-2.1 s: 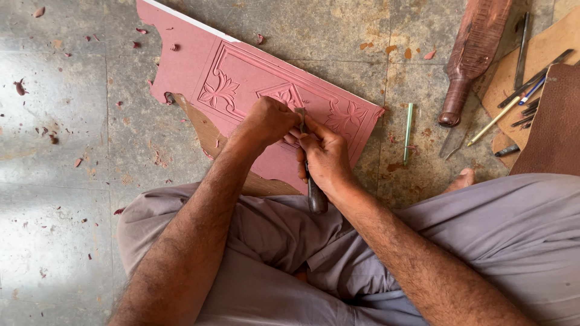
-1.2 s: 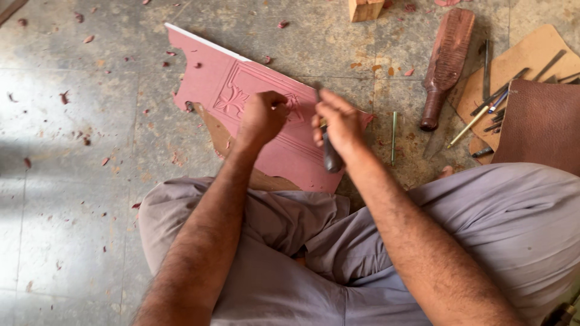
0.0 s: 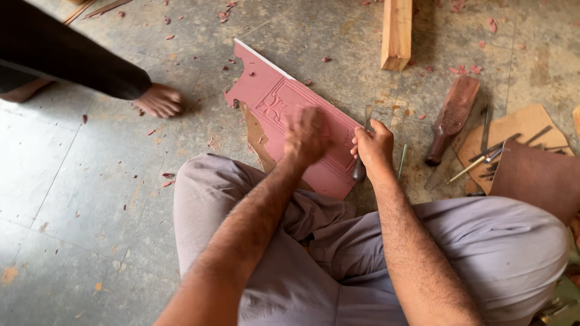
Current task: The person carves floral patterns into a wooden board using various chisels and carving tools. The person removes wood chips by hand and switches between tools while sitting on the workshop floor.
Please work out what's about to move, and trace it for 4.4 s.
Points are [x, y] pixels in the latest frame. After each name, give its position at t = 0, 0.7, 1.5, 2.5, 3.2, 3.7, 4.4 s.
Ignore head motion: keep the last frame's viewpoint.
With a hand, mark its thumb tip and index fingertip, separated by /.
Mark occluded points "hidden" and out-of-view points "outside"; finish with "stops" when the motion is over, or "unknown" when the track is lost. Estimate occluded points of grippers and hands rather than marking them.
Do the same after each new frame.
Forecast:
pink carved wooden board: [292, 116] [290, 119] [290, 115] [293, 125] [296, 126] [294, 129] [300, 118]
dark-handled flat chisel: [362, 152] [372, 138] [353, 149] [392, 168] [360, 193] [346, 198] [340, 160]
left hand: [331, 140]/[314, 112] [356, 208]/[355, 196] [321, 178]/[306, 173] [279, 155]/[272, 157] [278, 142]/[250, 135] [273, 140]/[247, 121] [298, 128]/[290, 112]
right hand: [358, 128]/[366, 120] [367, 136]/[368, 139] [349, 149]/[348, 144] [358, 144]/[361, 144] [351, 163]/[354, 163] [338, 179]/[344, 180] [336, 143]/[332, 157]

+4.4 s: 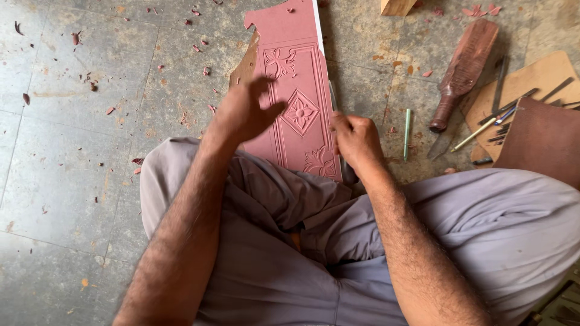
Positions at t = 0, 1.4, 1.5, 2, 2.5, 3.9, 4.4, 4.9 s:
dark-handled flat chisel: [340, 136] [318, 154] [309, 166] [304, 165] [306, 167] [305, 168] [302, 166] [296, 160]
left hand: [284, 105]/[272, 83] [293, 134]/[289, 141] [301, 129]/[295, 138] [303, 122]/[298, 133] [304, 125]/[298, 133] [299, 126]/[298, 131] [299, 124]/[297, 130] [294, 116]/[293, 125]
right hand: [334, 117]/[330, 132] [314, 130]/[309, 123] [306, 139]/[303, 125] [305, 137]/[301, 122] [306, 138]/[302, 124] [306, 140]/[301, 127] [303, 138]/[299, 125] [299, 133]/[297, 120]

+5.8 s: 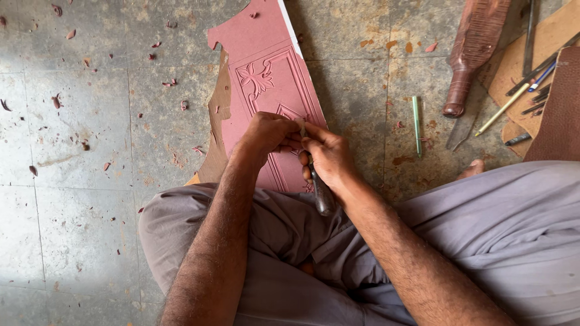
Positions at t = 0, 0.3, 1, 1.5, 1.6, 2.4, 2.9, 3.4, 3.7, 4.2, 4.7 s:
dark-handled flat chisel: [314, 172] [305, 164] [315, 167] [317, 171] [317, 170] [307, 157] [313, 156] [310, 152] [313, 144] [335, 144] [345, 137]
left hand: [297, 121]/[299, 129] [289, 116]/[292, 124] [297, 121]/[299, 127] [301, 124]/[300, 129] [300, 123]/[299, 129] [290, 111]/[295, 120] [295, 112]/[295, 120] [289, 108]/[295, 115] [288, 106]/[295, 114] [298, 118]/[291, 118] [305, 129]/[304, 127]
right hand: [307, 140]/[301, 124] [301, 135]/[294, 119] [308, 138]/[300, 125] [309, 140]/[302, 126] [308, 140]/[301, 125] [301, 129]/[294, 112] [304, 128]/[297, 114] [300, 124]/[292, 108] [301, 120]/[291, 107] [320, 123]/[318, 107] [330, 114]/[337, 93]

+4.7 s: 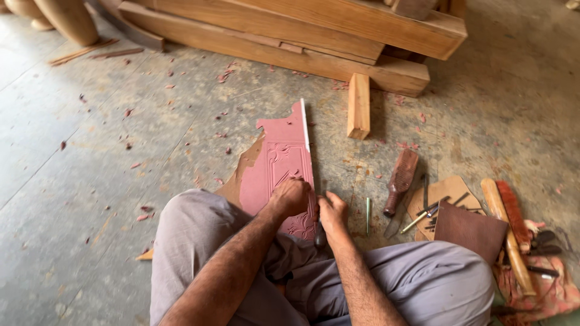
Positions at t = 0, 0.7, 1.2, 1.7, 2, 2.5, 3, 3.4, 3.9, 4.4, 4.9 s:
pink carved wooden board: [285, 170] [294, 172] [295, 171] [297, 170] [295, 164] stops
dark-handled flat chisel: [322, 217] [329, 218] [329, 209] [329, 200] [339, 197] [340, 194] [325, 181] [321, 191] [326, 192] [322, 193] [323, 196]
left hand: [307, 194]/[306, 194] [263, 177]/[252, 171] [268, 179]/[256, 164] [266, 174]/[253, 163] [276, 153]/[260, 142] [278, 156]/[269, 148] [295, 179]/[290, 166] [302, 186]/[294, 178] [297, 193]/[292, 180] [302, 199]/[298, 185] [292, 179]/[288, 178]
right hand: [321, 196]/[326, 190] [324, 201]/[327, 196] [325, 201]/[327, 205] [326, 194]/[324, 202] [335, 180]/[332, 187] [335, 174]/[330, 182] [320, 173]/[324, 185] [317, 183]/[317, 191] [323, 184]/[324, 193] [318, 184]/[317, 192] [319, 186]/[317, 192]

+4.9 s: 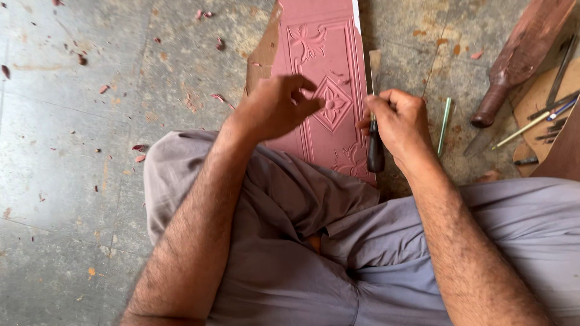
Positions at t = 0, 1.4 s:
dark-handled flat chisel: [375, 113] [334, 152]
left hand: [322, 101]/[315, 91] [329, 110]/[322, 124]
right hand: [369, 97]/[365, 106] [329, 124]/[325, 108]

